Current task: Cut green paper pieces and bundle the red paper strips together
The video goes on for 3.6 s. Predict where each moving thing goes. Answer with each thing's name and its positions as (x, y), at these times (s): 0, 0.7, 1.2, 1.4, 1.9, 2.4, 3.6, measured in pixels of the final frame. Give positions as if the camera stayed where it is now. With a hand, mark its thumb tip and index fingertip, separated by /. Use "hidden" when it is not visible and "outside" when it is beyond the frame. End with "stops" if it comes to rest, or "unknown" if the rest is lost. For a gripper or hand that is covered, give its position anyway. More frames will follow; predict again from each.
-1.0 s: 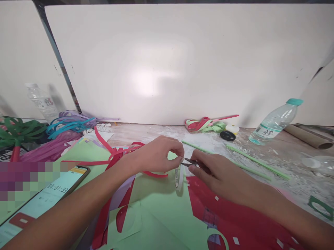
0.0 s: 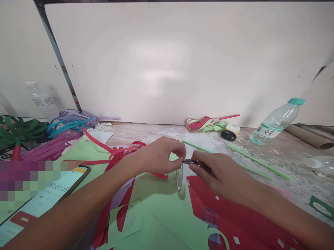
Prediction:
red-handled snips: (196, 164) (196, 164) (197, 165) (197, 166) (197, 166) (198, 166) (217, 219)
left hand: (178, 160)/(183, 163) (178, 160)/(182, 162) (178, 161)/(183, 162) (178, 161)/(183, 163) (177, 161)/(180, 163) (178, 162)/(181, 164) (137, 154)/(133, 160)

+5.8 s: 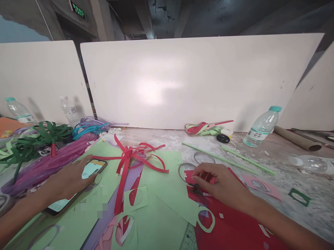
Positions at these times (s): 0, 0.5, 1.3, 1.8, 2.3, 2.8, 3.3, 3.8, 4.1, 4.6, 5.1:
bundle of red paper strips: (134, 154) (134, 154) (139, 154) (152, 134) (155, 143) (164, 174) (173, 182) (192, 151) (190, 155) (189, 154) (187, 143)
left hand: (99, 169)/(97, 157) (101, 170)/(98, 156) (138, 160)/(145, 154) (143, 118)/(146, 121) (144, 131)/(145, 135) (155, 153)/(150, 171) (158, 153)/(165, 170) (153, 146)/(150, 142) (176, 172)/(183, 162) (180, 159)/(183, 155) (172, 166)/(165, 175)
right hand: (194, 177)/(194, 182) (195, 179)/(195, 186) (188, 174)/(186, 179) (184, 163)/(185, 167) (179, 162)/(181, 165) (183, 189)/(182, 191) (183, 189)/(179, 192) (198, 150)/(203, 153) (199, 152)/(203, 151) (197, 148)/(203, 146) (198, 137)/(201, 137)

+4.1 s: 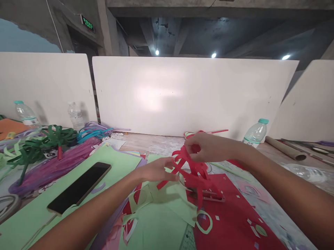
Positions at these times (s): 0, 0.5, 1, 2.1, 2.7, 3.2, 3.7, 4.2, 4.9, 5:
bundle of red paper strips: (189, 160) (189, 158) (187, 149) (172, 167) stops
left hand: (177, 175)/(183, 166) (181, 163)/(183, 160) (173, 169)/(167, 178) (170, 172)/(171, 177) (175, 181)/(173, 186) (175, 194)/(174, 190) (176, 196)/(173, 193) (176, 188)/(172, 186) (172, 184)/(173, 188) (173, 184)/(173, 189)
right hand: (197, 157)/(200, 156) (195, 153)/(200, 152) (196, 144)/(199, 144) (175, 181)/(175, 187) (179, 190)/(175, 191) (182, 193)/(175, 196) (178, 196)/(178, 187) (173, 189)/(177, 197) (171, 195)/(174, 196) (170, 194)/(175, 194)

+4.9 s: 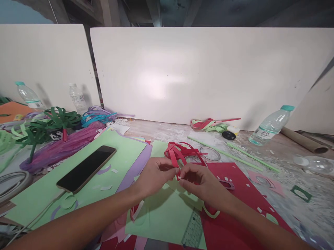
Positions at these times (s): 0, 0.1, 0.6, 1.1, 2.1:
right hand: (179, 180)/(182, 181) (178, 179)/(183, 180) (181, 171)/(185, 173) (181, 174)/(183, 180) (180, 175)/(182, 181)

